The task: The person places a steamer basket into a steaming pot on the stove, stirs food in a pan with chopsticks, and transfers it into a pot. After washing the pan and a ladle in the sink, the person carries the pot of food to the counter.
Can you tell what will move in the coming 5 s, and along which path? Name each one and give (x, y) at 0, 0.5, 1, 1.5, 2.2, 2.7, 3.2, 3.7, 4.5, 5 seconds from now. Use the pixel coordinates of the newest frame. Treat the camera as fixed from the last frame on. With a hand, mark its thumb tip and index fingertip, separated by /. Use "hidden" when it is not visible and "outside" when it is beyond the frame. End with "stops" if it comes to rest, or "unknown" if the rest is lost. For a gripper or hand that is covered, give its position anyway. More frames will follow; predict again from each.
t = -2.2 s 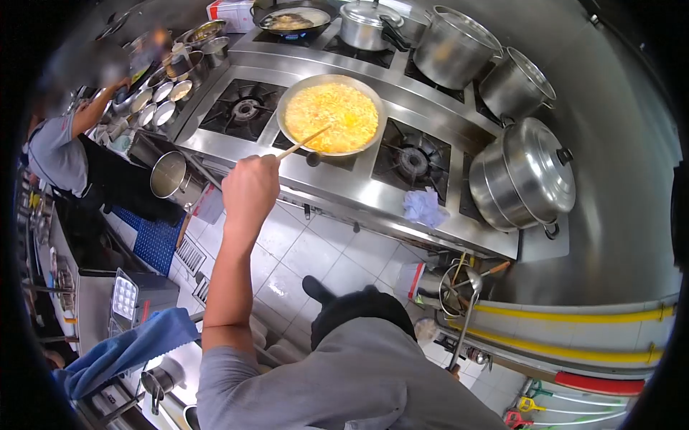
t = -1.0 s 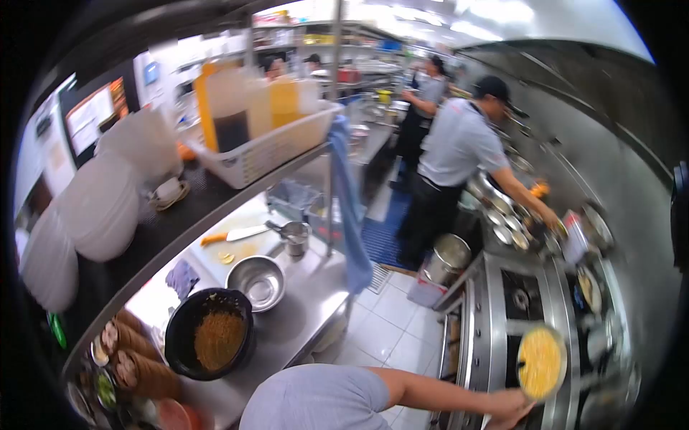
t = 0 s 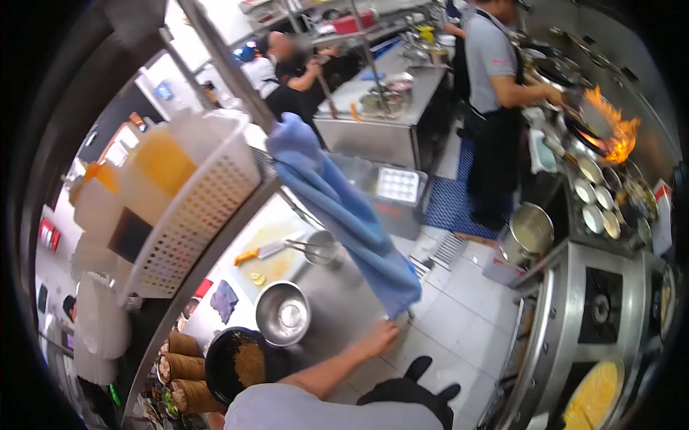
long wooden chopsticks: outside hidden hidden hidden hidden (600, 426) hidden outside hidden hidden

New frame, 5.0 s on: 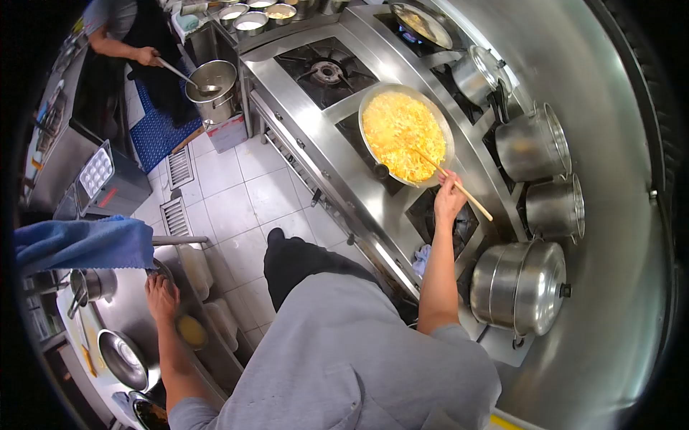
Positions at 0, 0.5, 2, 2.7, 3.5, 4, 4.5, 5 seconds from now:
long wooden chopsticks: (452, 182) (462, 174) (436, 119) (438, 107) (454, 127) (460, 162) (462, 192) (432, 245)
right hand: (454, 174)/(447, 172) (462, 166)/(453, 164) (429, 113)/(428, 118) (423, 101)/(420, 108) (442, 121)/(441, 125) (456, 157)/(453, 159) (460, 190)/(458, 186) (432, 253)/(433, 244)

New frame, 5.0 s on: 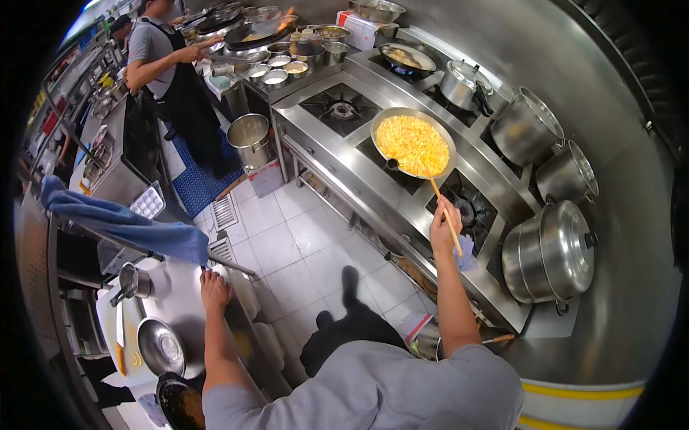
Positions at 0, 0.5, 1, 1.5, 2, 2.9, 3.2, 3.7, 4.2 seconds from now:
long wooden chopsticks: (445, 212) (450, 249) (452, 367) (469, 325) (472, 321) hidden hidden hidden hidden
small lavender cloth: (465, 253) (465, 253) (465, 253) (465, 253) (465, 253) (457, 246) (419, 209) (399, 203) (423, 215)
left hand: (228, 285)/(222, 281) (310, 356)/(304, 354) (313, 336)/(308, 335) (329, 356)/(323, 358) (336, 375)/(333, 375) (312, 388)/(309, 388) (316, 393)/(315, 394) (309, 373)/(306, 373) (307, 388)/(306, 387)
right hand: (440, 205)/(440, 200) (451, 251)/(451, 241) (449, 372)/(450, 368) (465, 334)/(464, 334) (448, 346)/(452, 347) (449, 246)/(462, 243) (402, 213)/(411, 202) (401, 207)/(400, 193) (415, 227)/(422, 212)

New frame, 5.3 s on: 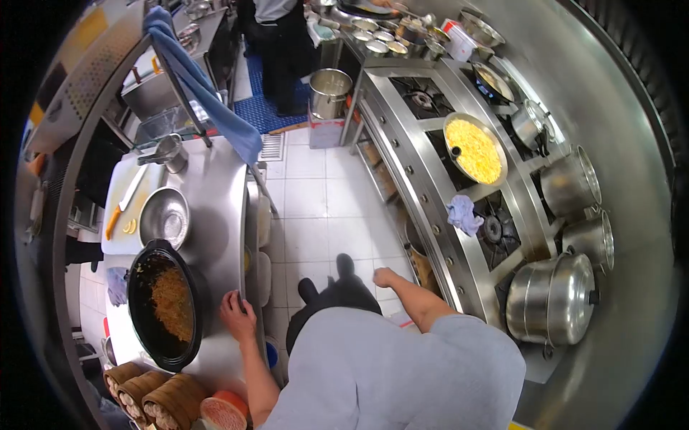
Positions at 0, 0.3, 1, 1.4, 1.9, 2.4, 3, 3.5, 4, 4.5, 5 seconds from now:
left hand: (242, 302)/(234, 292) (242, 303)/(234, 294) (242, 313)/(231, 301) (244, 314)/(232, 301) (243, 309)/(232, 299) (246, 306)/(236, 295) (241, 310)/(231, 300) (250, 322)/(242, 317) unknown
right hand: (371, 278)/(375, 278) (355, 275)/(358, 272) (328, 271)/(333, 265) (318, 280)/(321, 274) (317, 274)/(320, 270) (326, 275)/(330, 270) (349, 282)/(355, 278) (305, 276)/(307, 271) (308, 282)/(313, 276) (326, 283)/(328, 279) (376, 288)/(378, 285)

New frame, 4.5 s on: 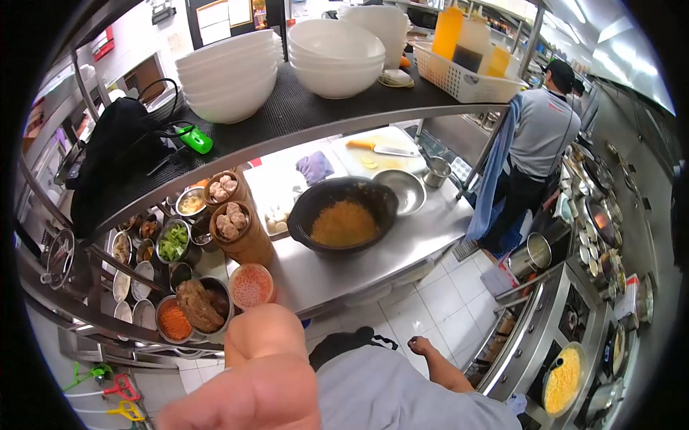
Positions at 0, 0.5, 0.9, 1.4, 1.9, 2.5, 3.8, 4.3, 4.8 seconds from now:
right hand: (408, 343)/(410, 343) (418, 385)/(419, 385) (424, 343)/(424, 342) (376, 379)/(381, 383) (401, 372)/(400, 375) (498, 363)/(490, 367) (524, 345)/(520, 346) (447, 329)/(445, 333) (399, 202)/(403, 203)

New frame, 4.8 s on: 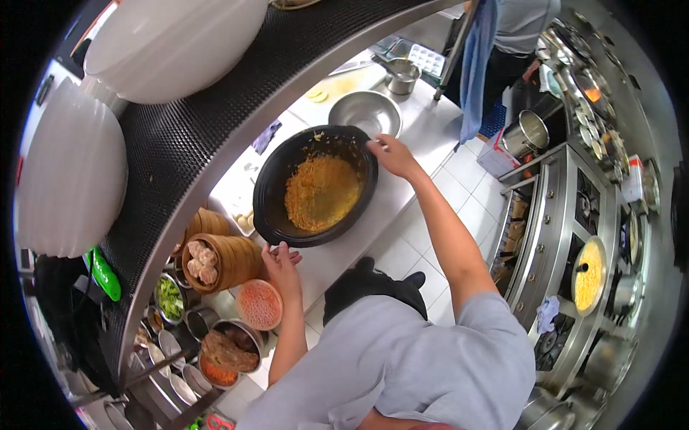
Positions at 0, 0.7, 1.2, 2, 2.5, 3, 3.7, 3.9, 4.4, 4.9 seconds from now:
small lavender cloth: (547, 314) (547, 314) (547, 314) (547, 314) (547, 314) (549, 316) (579, 217) (576, 220) stops
black oval pot: (315, 185) (383, 241) (548, 317) (575, 347) stops
metal ladle with wooden handle: hidden hidden hidden hidden hidden hidden hidden (470, 401) (425, 396) (438, 401)
left hand: (283, 244)/(275, 241) (334, 268)/(317, 252) (540, 319)/(538, 299) (569, 346)/(569, 335) (570, 346)/(566, 332) (546, 314)/(554, 310) (571, 226)/(579, 218) (566, 231)/(578, 220) (542, 247)/(560, 240) (444, 249)/(444, 242)
right hand: (372, 147)/(376, 142) (447, 234)/(455, 230) (566, 338)/(569, 336) (586, 357)/(585, 358) (586, 351)/(585, 352) (608, 347)/(611, 346) (496, 369)/(498, 370) (459, 386)/(460, 389) (408, 406)/(399, 411) (432, 398)/(430, 395)

